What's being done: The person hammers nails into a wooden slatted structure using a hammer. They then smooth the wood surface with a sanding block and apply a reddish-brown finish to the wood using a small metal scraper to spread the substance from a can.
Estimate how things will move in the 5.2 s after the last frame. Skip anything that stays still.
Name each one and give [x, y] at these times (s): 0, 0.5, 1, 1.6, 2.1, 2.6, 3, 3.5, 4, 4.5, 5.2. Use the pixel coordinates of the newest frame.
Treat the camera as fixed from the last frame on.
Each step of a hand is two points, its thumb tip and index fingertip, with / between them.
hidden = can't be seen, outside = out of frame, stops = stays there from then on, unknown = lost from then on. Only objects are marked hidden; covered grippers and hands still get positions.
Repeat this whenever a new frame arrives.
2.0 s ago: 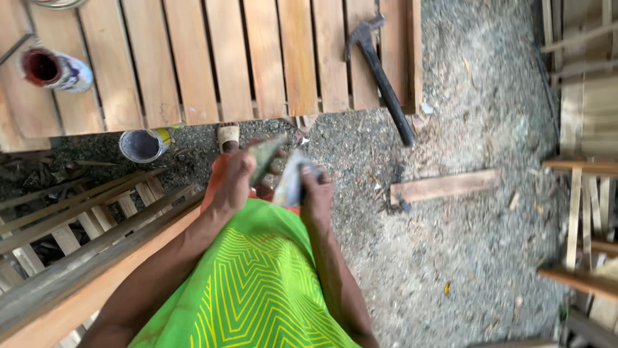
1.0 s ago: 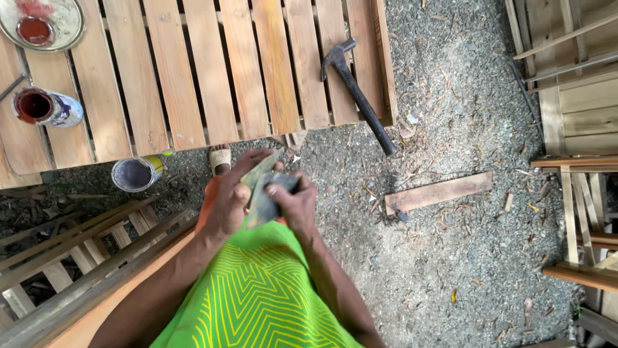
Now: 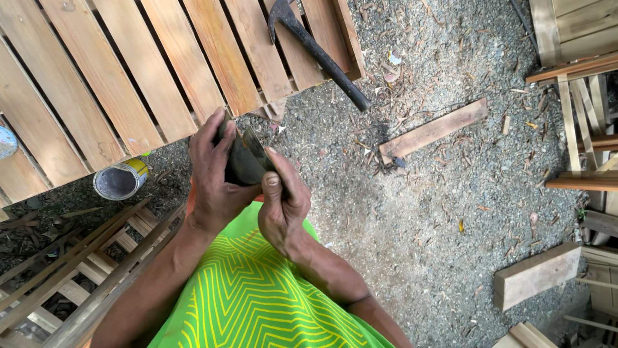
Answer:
flat metal scraper: [235, 150] [259, 140] [269, 178] [274, 156] [284, 159] [276, 167] [166, 180] [165, 228] [173, 236] [160, 231] [202, 239]
flat metal scraper: [251, 161] [293, 170] [308, 143] [275, 197] [315, 159] [305, 162] [355, 173] [283, 163] [158, 201] [150, 188] [166, 226]
left hand: [276, 179]/[230, 124] [264, 164]/[258, 100] [277, 221]/[272, 150] [275, 179]/[288, 143] [298, 182]/[284, 132] [288, 194]/[279, 146] [170, 178]/[175, 170] [169, 227]/[165, 229] [175, 237]/[164, 239] [161, 236]/[144, 241] [200, 246]/[200, 242]
right hand: [268, 172]/[270, 149] [298, 192]/[295, 175] [312, 153]/[309, 139] [288, 176]/[289, 179] [319, 169]/[326, 155] [310, 176]/[302, 164] [358, 160]/[356, 159] [282, 148]/[286, 141] [174, 194]/[166, 189] [143, 177]/[147, 169] [153, 216]/[156, 216]

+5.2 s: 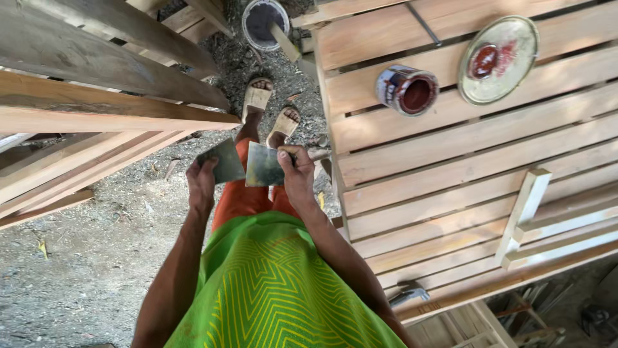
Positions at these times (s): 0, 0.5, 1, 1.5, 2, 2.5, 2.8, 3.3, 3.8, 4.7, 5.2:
flat metal scraper: [222, 161] [232, 207] [225, 193] [228, 141] outside outside outside [230, 22] [222, 17] [205, 53] [230, 65]
flat metal scraper: [267, 165] [267, 111] [275, 59] [269, 84] [250, 85] [254, 90] [248, 92] [253, 79] [258, 67] [237, 49] [251, 79]
long wooden stirring stick: [293, 52] [293, 52] [287, 24] [274, 38] [262, 22] [257, 29] [252, 29] [268, 46] [269, 6] [275, 10] [275, 10]
left hand: [214, 160]/[216, 156] [220, 202]/[223, 200] [218, 187]/[222, 188] [222, 140]/[223, 140] outside outside outside [220, 11]/[221, 13] [206, 7]/[213, 11] [181, 48]/[187, 51] [208, 64]/[218, 56]
right hand: [278, 154]/[276, 153] [276, 85]/[280, 92] [291, 27]/[288, 34] [287, 53]/[287, 54] [272, 51]/[260, 69] [274, 61]/[271, 69] [268, 59]/[269, 65] [288, 77]/[279, 92] [269, 27]/[279, 30] [253, 45]/[250, 43] [255, 94]/[259, 79]

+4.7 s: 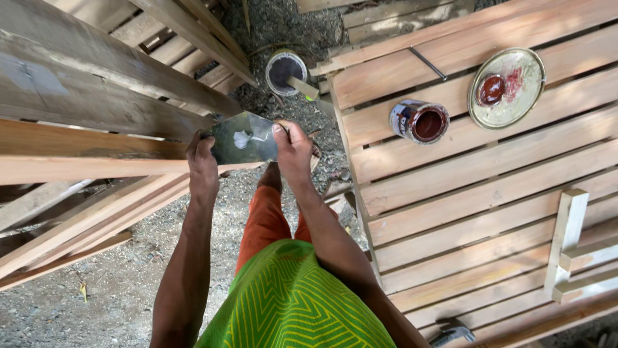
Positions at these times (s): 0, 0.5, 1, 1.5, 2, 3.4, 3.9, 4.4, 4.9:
flat metal scraper: [232, 141] [255, 151] [219, 172] [286, 203] [288, 194] [405, 159] [422, 182] [422, 190] [425, 201]
flat metal scraper: [263, 136] [277, 174] [293, 205] [414, 150] [410, 130] [470, 222] [484, 225] [491, 224] [479, 233]
left hand: [209, 141]/[215, 141] [234, 153]/[244, 143] [191, 178]/[191, 160] [268, 191]/[277, 181] [269, 183]/[281, 175] [404, 142]/[401, 147] [423, 177]/[411, 185] [420, 175]/[415, 187] [424, 184]/[423, 194]
right hand: [278, 131]/[275, 128] [282, 188]/[286, 174] [311, 220]/[311, 203] [422, 146]/[422, 141] [420, 123]/[417, 118] [469, 227]/[477, 217] [458, 245]/[460, 230] [460, 246]/[466, 230] [458, 254]/[461, 240]

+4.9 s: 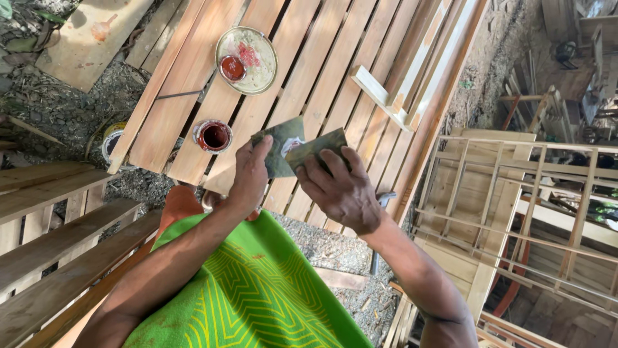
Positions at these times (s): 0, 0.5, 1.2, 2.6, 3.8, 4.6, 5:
flat metal scraper: [280, 147] [283, 145] [286, 153] [284, 126] [299, 146] [305, 151] [325, 175]
flat metal scraper: [315, 150] [335, 143] [333, 147] [326, 136] [347, 160] [353, 164] [366, 196]
left hand: [265, 135]/[276, 141] [269, 135]/[282, 142] [265, 135]/[280, 138] [270, 127]/[287, 123] [280, 136]/[300, 134] [277, 132]/[298, 134] [304, 142]/[326, 150]
right hand: [314, 177]/[303, 167] [325, 176]/[316, 163] [327, 174]/[317, 162] [326, 178]/[314, 163] [335, 177]/[324, 168] [347, 189]/[350, 187] [377, 179]/[375, 184]

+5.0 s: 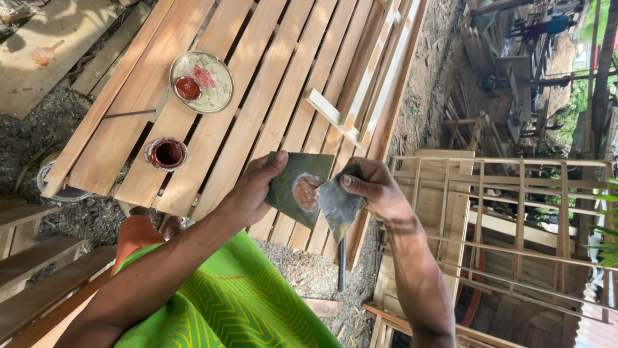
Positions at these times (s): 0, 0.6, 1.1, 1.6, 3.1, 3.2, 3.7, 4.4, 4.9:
flat metal scraper: [300, 186] [283, 176] [248, 146] [277, 160] [262, 164] [269, 154] [268, 163] [121, 176] [101, 182]
flat metal scraper: [340, 203] [340, 187] [299, 195] [295, 181] [302, 182] [301, 168] [300, 198] [226, 80] [206, 59]
left hand: [278, 153]/[300, 162] [259, 149]/[276, 156] [217, 133]/[233, 138] [265, 165]/[272, 156] [243, 138]/[258, 145] [242, 137]/[257, 143] [243, 145]/[261, 149] [67, 173]/[97, 158] [44, 184]/[72, 168]
right hand: [349, 186]/[347, 191] [353, 179]/[354, 172] [314, 193]/[316, 182] [305, 177]/[312, 167] [305, 192]/[308, 170] [305, 196]/[308, 170] [296, 203]/[296, 176] [236, 85]/[222, 74] [222, 69]/[209, 58]

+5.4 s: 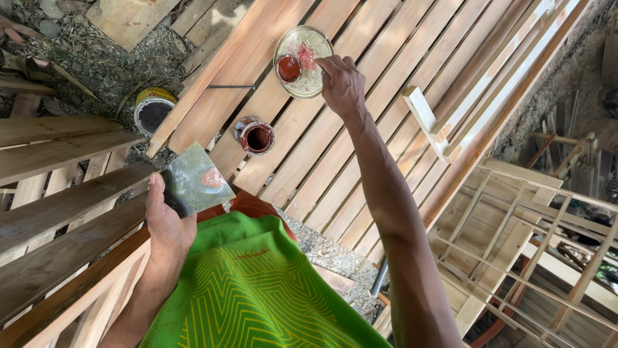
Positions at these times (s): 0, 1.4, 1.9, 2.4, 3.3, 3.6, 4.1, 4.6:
flat metal scraper: [194, 181] [308, 190] [323, 247] [335, 263] [323, 259] [310, 248] [305, 239] [312, 240]
flat metal scraper: [320, 63] [395, 248] [413, 301] [388, 289] [364, 269] [345, 262] [345, 251] [342, 258]
left hand: [151, 177]/[175, 163] [300, 184]/[305, 178] [316, 244]/[315, 233] [331, 264]/[332, 258] [318, 253]/[322, 246] [305, 248]/[305, 235] [300, 239]/[301, 225] [302, 237]/[306, 226]
right hand: [328, 73]/[317, 60] [403, 255]/[407, 245] [419, 306]/[426, 303] [385, 302]/[383, 302] [357, 277]/[355, 278] [343, 271]/[338, 273] [348, 265]/[341, 265] [343, 267]/[336, 265]

